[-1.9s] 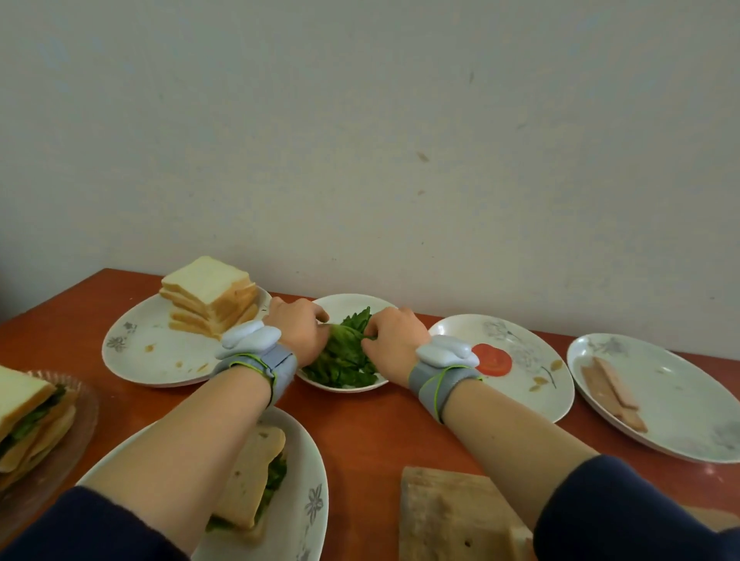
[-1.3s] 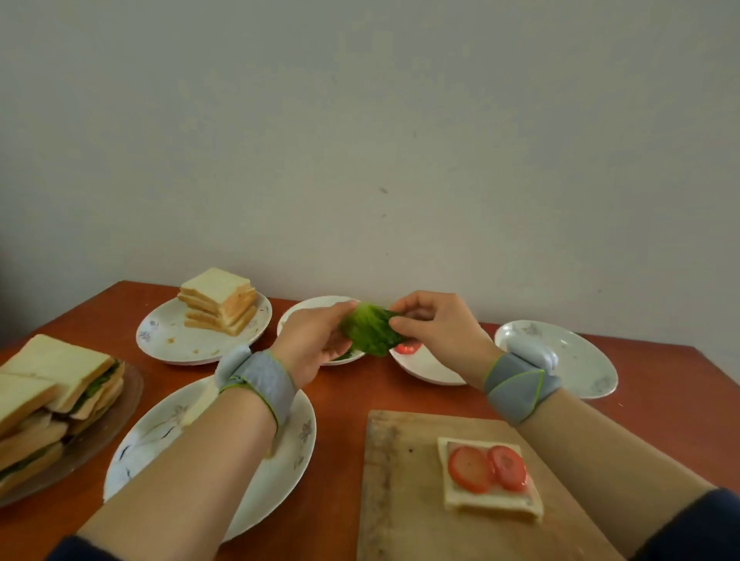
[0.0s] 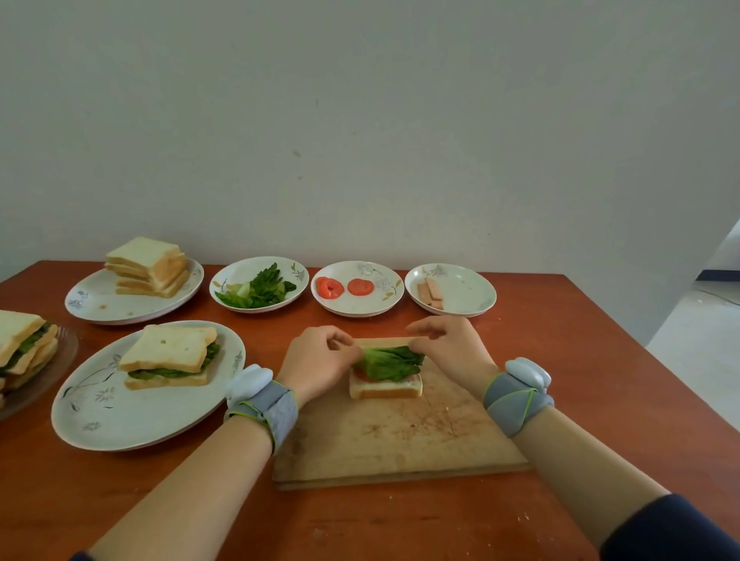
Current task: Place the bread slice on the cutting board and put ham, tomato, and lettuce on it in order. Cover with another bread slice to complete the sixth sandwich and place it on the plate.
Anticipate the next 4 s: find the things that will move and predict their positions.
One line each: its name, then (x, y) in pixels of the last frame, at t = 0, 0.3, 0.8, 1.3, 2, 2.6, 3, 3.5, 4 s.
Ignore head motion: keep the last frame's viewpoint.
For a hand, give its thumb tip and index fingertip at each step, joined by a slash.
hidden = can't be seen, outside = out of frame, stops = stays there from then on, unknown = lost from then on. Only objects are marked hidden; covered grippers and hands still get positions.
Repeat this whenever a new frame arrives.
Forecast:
white bread slice: (142, 252) (142, 252) (142, 252) (142, 252) (149, 250) (196, 258) (330, 311) (387, 348) (386, 352)
left hand: (363, 345)/(357, 345) (375, 357)/(376, 352) (333, 333)/(340, 325) (150, 289)/(160, 277) (117, 244)/(114, 238) (175, 254)/(156, 245) (308, 309)/(302, 294) (367, 337)/(352, 328) (368, 344)/(349, 337)
right hand: (410, 338)/(404, 327) (396, 358)/(390, 351) (364, 333)/(360, 313) (206, 293)/(211, 271) (150, 276)/(157, 252) (217, 260)/(225, 245) (355, 316)/(350, 311) (414, 344)/(415, 336) (408, 347)/(413, 346)

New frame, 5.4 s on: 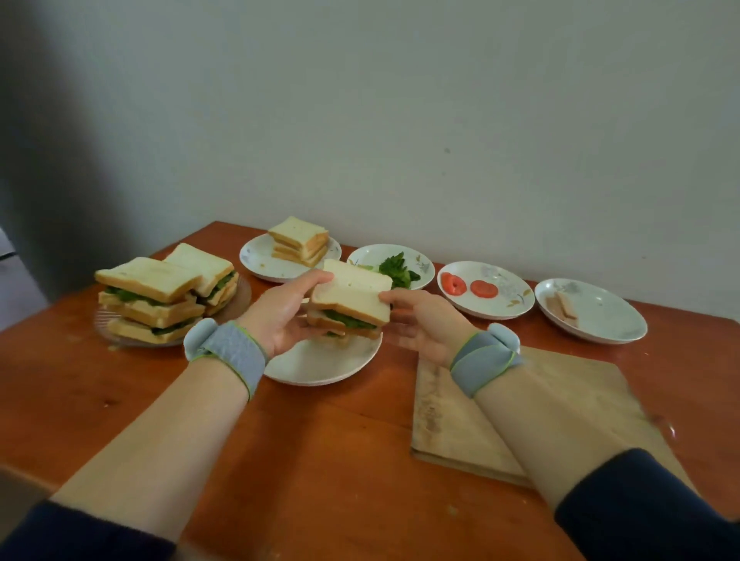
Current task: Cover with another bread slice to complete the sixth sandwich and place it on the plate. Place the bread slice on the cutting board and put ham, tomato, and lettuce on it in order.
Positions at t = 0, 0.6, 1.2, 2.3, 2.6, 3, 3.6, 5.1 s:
small green lettuce leaf: (346, 319) (314, 303) (347, 302) stops
white bread slice: (351, 290) (321, 283) stops
white bread slice: (343, 327) (315, 316) (335, 316) stops
white bread slice: (298, 231) (298, 231) (298, 231) (306, 229) (320, 219) (392, 252) (518, 366) (518, 382)
left hand: (335, 277)/(335, 282) (306, 268)/(295, 280) (306, 256)/(302, 257) (292, 221)/(285, 215) (303, 207)/(297, 200) (371, 241)/(375, 242) (509, 360)/(501, 367) (569, 299)/(562, 305)
right hand: (379, 297)/(377, 299) (342, 289)/(348, 293) (343, 274)/(356, 273) (319, 242)/(319, 229) (337, 231)/(337, 217) (414, 259)/(410, 245) (544, 372)/(546, 354) (581, 308)/(574, 298)

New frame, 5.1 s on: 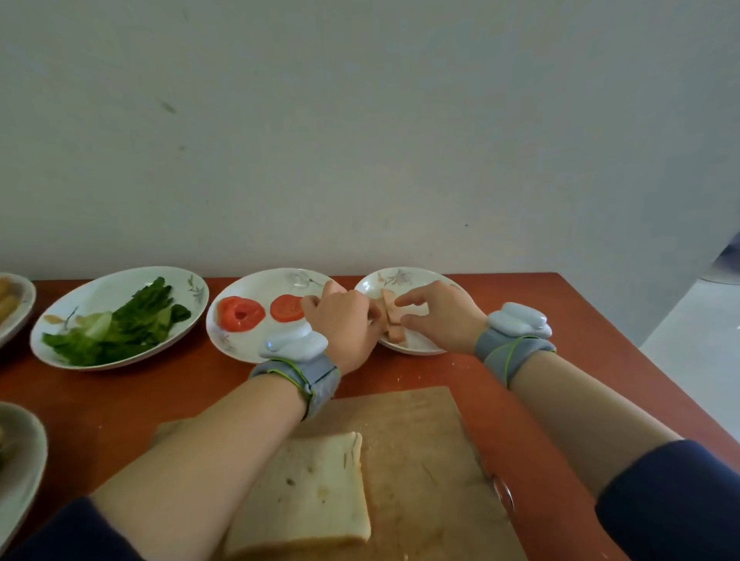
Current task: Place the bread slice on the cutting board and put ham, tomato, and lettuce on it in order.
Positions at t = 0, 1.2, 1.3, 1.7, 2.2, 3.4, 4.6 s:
pink ham strip: (386, 315) (384, 307) (375, 306) (313, 406) (314, 474) (302, 465) (302, 465)
pink ham strip: (393, 307) (410, 291) (412, 295) (382, 372) (386, 403) (303, 490) (308, 500)
left hand: (384, 305)/(380, 312) (388, 290)/(382, 304) (376, 294)/(384, 311) (320, 395)/(334, 407) (283, 460)/(269, 485) (219, 450)/(235, 455) (200, 334)/(212, 325)
right hand: (401, 313)/(395, 297) (438, 281)/(421, 278) (445, 286)/(428, 280) (418, 366)/(406, 365) (431, 404)/(416, 391) (352, 466)/(333, 473) (281, 341)/(278, 333)

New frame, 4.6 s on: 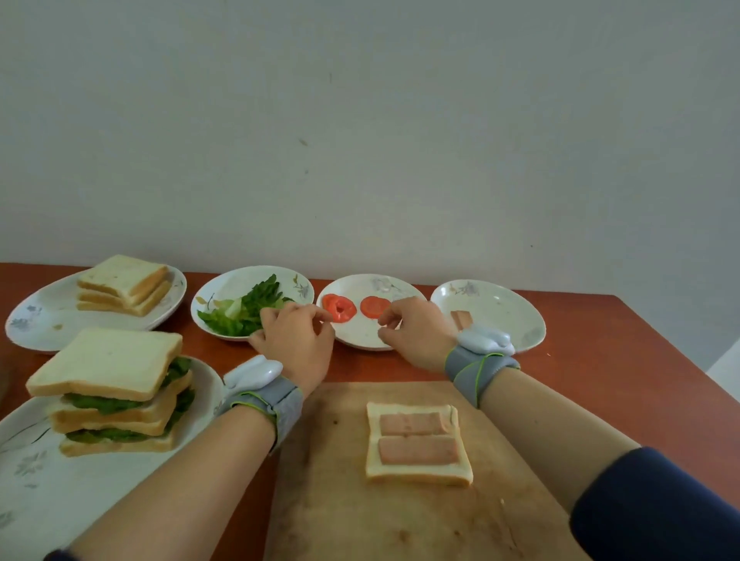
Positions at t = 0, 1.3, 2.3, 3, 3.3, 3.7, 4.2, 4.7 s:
red tomato slice: (340, 309) (341, 304) (369, 344) (394, 429) stops
red tomato slice: (375, 307) (383, 311) (418, 351) (438, 425) (435, 423) (436, 429) stops
left hand: (325, 316)/(330, 311) (349, 303)/(343, 306) (372, 332)/(374, 329) (403, 413)/(395, 409) (401, 412)/(392, 404) (389, 399)/(386, 401) (255, 301)/(271, 293) (214, 305)/(217, 302)
right hand: (383, 328)/(378, 322) (378, 314)/(376, 298) (410, 346)/(418, 335) (444, 419)/(450, 420) (446, 421)/(452, 425) (435, 406)/(441, 404) (317, 325)/(316, 324) (244, 324)/(251, 327)

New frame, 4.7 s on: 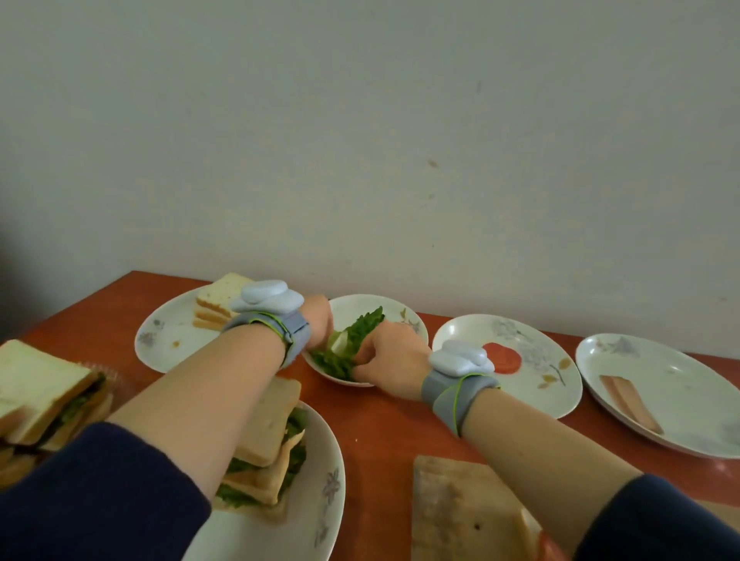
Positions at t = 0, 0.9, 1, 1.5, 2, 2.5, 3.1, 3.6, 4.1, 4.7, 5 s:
large green lettuce leaf: (351, 339) (384, 300) (389, 294) (551, 388) (627, 472) (594, 528) (583, 540) stops
white bread slice: (225, 290) (225, 290) (225, 290) (225, 290) (225, 290) (225, 290) (225, 290) (225, 290) (225, 290) (243, 293) (246, 293)
left hand: (321, 339)/(322, 334) (346, 277)/(341, 276) (349, 268)/(347, 265) (518, 375)/(521, 378) (611, 512)/(604, 449) outside/(567, 514) outside/(605, 555) (539, 534)/(538, 497) (267, 336)/(282, 329) (203, 289)/(203, 273) (209, 287)/(208, 275)
right hand: (354, 368)/(359, 370) (409, 274)/(409, 280) (416, 264)/(414, 270) (582, 326)/(585, 341) (691, 448)/(687, 460) (655, 530)/(653, 520) outside/(626, 543) (624, 541)/(601, 486) (331, 365)/(340, 330) (268, 312)/(257, 297) (266, 311)/(254, 297)

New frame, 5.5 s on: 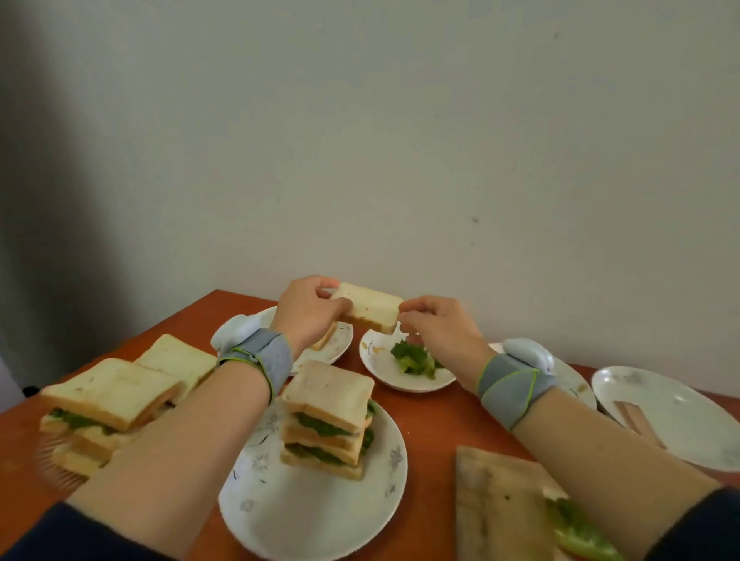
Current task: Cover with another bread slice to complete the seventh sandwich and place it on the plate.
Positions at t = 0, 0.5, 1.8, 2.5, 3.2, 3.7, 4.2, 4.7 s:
white bread slice: (581, 547) (581, 547) (581, 547) (589, 550) (511, 489) (316, 521) (285, 512) (285, 525)
large green lettuce leaf: (578, 530) (578, 530) (578, 530) outside (569, 507) (382, 502) (345, 491) (345, 509)
white bread slice: (367, 305) (550, 443) (588, 502) (595, 498) (517, 428) (326, 445) (300, 448) (304, 458)
left hand: (348, 299)/(339, 280) (559, 467)/(547, 448) (606, 517)/(566, 510) (634, 522)/(581, 498) (546, 451)/(524, 435) (318, 469)/(305, 454) (277, 456)/(263, 435) (284, 467)/(270, 438)
right hand: (403, 317)/(395, 311) (624, 474)/(622, 474) (665, 538)/(656, 526) (664, 543)/(658, 533) (584, 486)/(549, 478) (363, 486)/(366, 464) (325, 476)/(334, 455) (321, 493)/(340, 458)

